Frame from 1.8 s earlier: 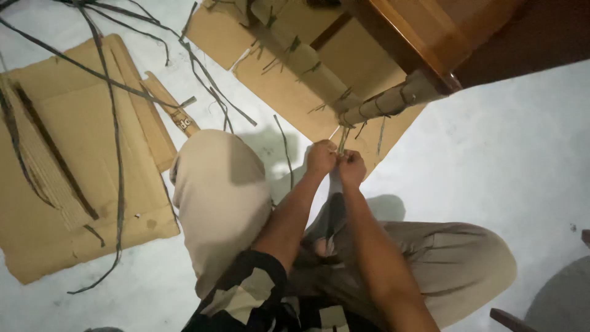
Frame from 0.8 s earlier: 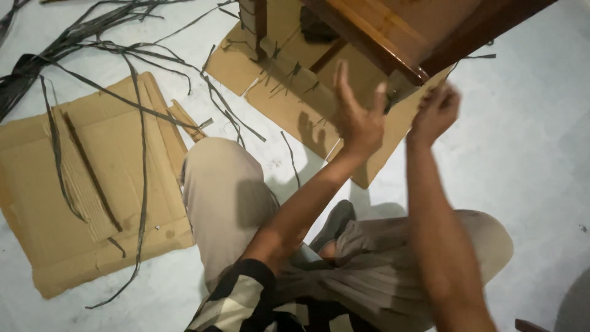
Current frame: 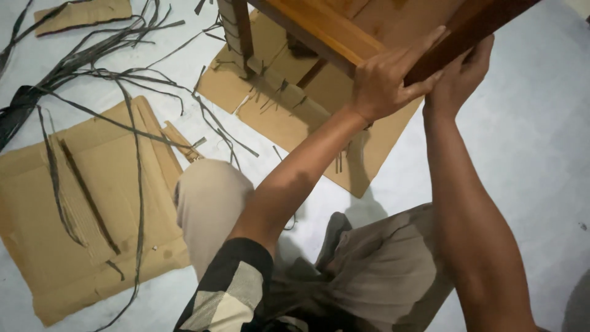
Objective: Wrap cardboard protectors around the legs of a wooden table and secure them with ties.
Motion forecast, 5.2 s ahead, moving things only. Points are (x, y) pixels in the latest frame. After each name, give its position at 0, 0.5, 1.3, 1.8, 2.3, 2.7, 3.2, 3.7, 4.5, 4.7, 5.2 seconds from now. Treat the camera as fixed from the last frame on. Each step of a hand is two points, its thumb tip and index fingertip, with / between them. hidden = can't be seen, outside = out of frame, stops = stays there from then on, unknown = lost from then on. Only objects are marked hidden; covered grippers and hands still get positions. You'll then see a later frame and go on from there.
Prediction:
brown wooden table: (378, 32) (365, 33) (314, 20) (317, 31) (316, 40) (336, 34) (341, 29) (338, 33) (348, 60) (348, 59) (356, 62)
left hand: (440, 70)/(438, 28) (414, 70)/(419, 31) (277, 63)/(269, 20) (303, 120)/(260, 103) (307, 105)/(249, 100) (287, 62)/(222, 51) (262, 50)/(212, 14) (245, 17)/outside (306, 66)/(287, 39) (298, 54)/(293, 30) (285, 44)/(275, 10)
right hand: (467, 35)/(459, 27) (458, 38)/(446, 37) (455, 41)/(435, 38) outside (483, 10)/(445, 4) (475, 56)/(474, 41) (448, 98)/(433, 78) (390, 119)/(387, 111) (365, 116)/(379, 118) (357, 111)/(370, 113) (345, 106)/(355, 106)

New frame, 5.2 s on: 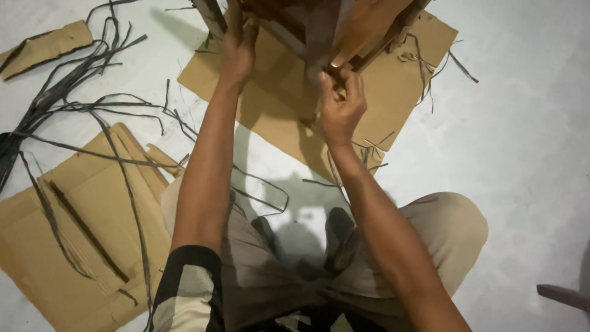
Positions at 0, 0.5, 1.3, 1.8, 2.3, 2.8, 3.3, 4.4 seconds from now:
brown wooden table: (327, 28) (340, 46) stops
narrow printed cardboard strip: (166, 161) (166, 161) (177, 211) (185, 193) (236, 171) (282, 161) (294, 167) (288, 187)
left hand: (254, 24)/outside (294, 150)/(293, 142) (254, 206)/(245, 200) (239, 209)/(241, 199) (263, 193)/(261, 185) (291, 193)/(292, 187) (269, 194)/(270, 197) (205, 282)/(199, 290)
right hand: (322, 75)/(333, 74) (308, 138)/(310, 133) (282, 207)/(282, 201) (284, 206)/(284, 201) (283, 190)/(284, 188) (297, 151)/(300, 153) (305, 165)/(307, 157) (276, 209)/(276, 202)

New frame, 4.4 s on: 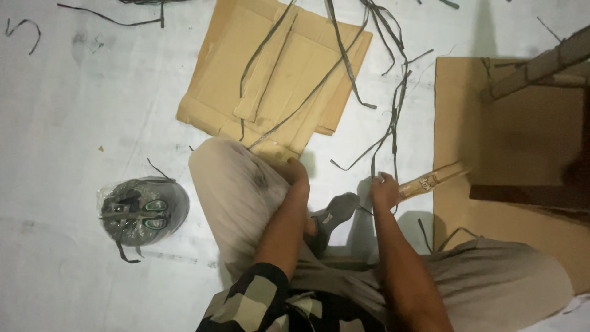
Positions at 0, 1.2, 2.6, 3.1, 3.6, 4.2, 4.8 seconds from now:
plain folded cardboard strip: (267, 66) (336, 94) (572, 183) outside outside outside (584, 174)
left hand: (287, 160)/(276, 159) (346, 143)/(341, 134) (533, 175)/(526, 164) (581, 182)/(565, 162) outside/(548, 185) outside/(558, 174) (581, 197)/(541, 191)
right hand: (378, 180)/(382, 175) (389, 156)/(391, 154) (534, 200)/(572, 202) (573, 184)/(575, 196) (567, 188)/(547, 196) (582, 190)/(572, 195) (527, 191)/(546, 189)

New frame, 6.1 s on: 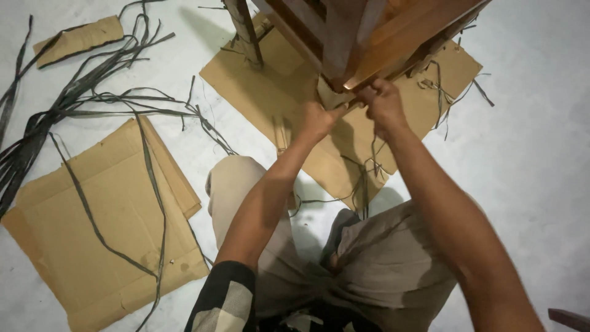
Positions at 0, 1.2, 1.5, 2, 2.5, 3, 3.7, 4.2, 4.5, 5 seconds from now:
black plastic tie: (361, 100) (311, 80) (301, 79) (319, 89) (325, 93) (329, 101) stops
left hand: (349, 106)/(336, 89) (316, 86)/(316, 78) (306, 78)/(306, 79) (316, 86)/(316, 92) (326, 96)/(322, 95) (327, 103)/(323, 103) (324, 111)/(322, 109) (327, 115)/(321, 105) (329, 119)/(330, 112) (327, 114)/(328, 113)
right hand: (363, 89)/(363, 88) (325, 107)/(330, 90) (324, 100)/(349, 91) (332, 98)/(348, 96) (331, 98)/(341, 103) (334, 112)/(327, 113) (337, 111)/(336, 115) (329, 103)/(330, 104) (337, 109)/(338, 111) (341, 110)/(336, 104)

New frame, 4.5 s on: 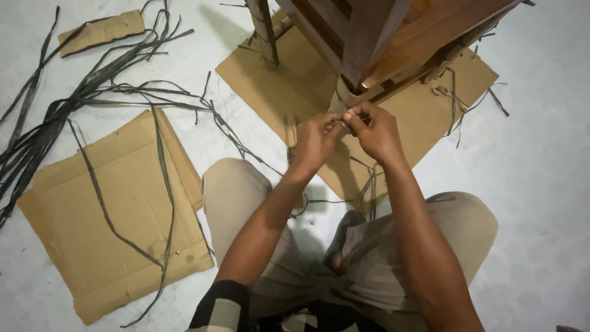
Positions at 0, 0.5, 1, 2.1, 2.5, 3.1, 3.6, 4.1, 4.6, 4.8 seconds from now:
black plastic tie: (343, 114) (342, 112) (341, 107) (339, 109) (341, 110) (343, 104) (344, 98) (340, 103) (343, 105) (345, 106)
left hand: (340, 126)/(341, 118) (338, 121)/(339, 120) (329, 107)/(339, 112) (334, 120)/(335, 112) (331, 115)/(331, 118) (320, 103)/(318, 103) (324, 116)/(330, 114) (333, 116)/(334, 115) (331, 106)/(341, 103) (334, 111)/(346, 106)
right hand: (348, 116)/(349, 118) (352, 118)/(347, 112) (344, 115)/(344, 115) (347, 120)/(344, 113) (351, 116)/(355, 113) (360, 106)/(365, 103) (356, 110)/(359, 107) (343, 113)/(342, 104) (347, 113)/(343, 109) (343, 113)/(341, 111)

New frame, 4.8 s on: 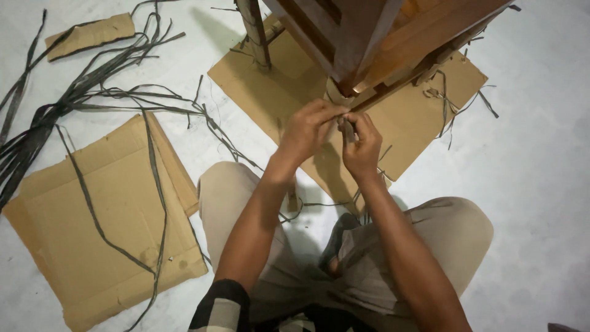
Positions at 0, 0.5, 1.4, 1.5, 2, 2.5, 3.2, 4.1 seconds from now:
black plastic tie: (343, 113) (345, 113) (341, 110) (340, 110) (338, 110) (336, 110) (345, 100) (345, 100)
black plastic tie: hidden hidden hidden hidden hidden hidden (362, 157) (347, 157)
left hand: (333, 118)/(345, 113) (336, 113)/(342, 110) (338, 115)/(337, 110) (336, 117)/(337, 112) (329, 103)/(329, 102) (327, 98)/(327, 100) (344, 144)/(338, 145) (348, 160)/(347, 161)
right hand: (342, 120)/(340, 118) (343, 119)/(351, 115) (342, 121)/(339, 115) (342, 120)/(340, 113) (344, 122)/(346, 119) (341, 129)/(340, 132) (363, 167)/(366, 168) (349, 168)/(354, 161)

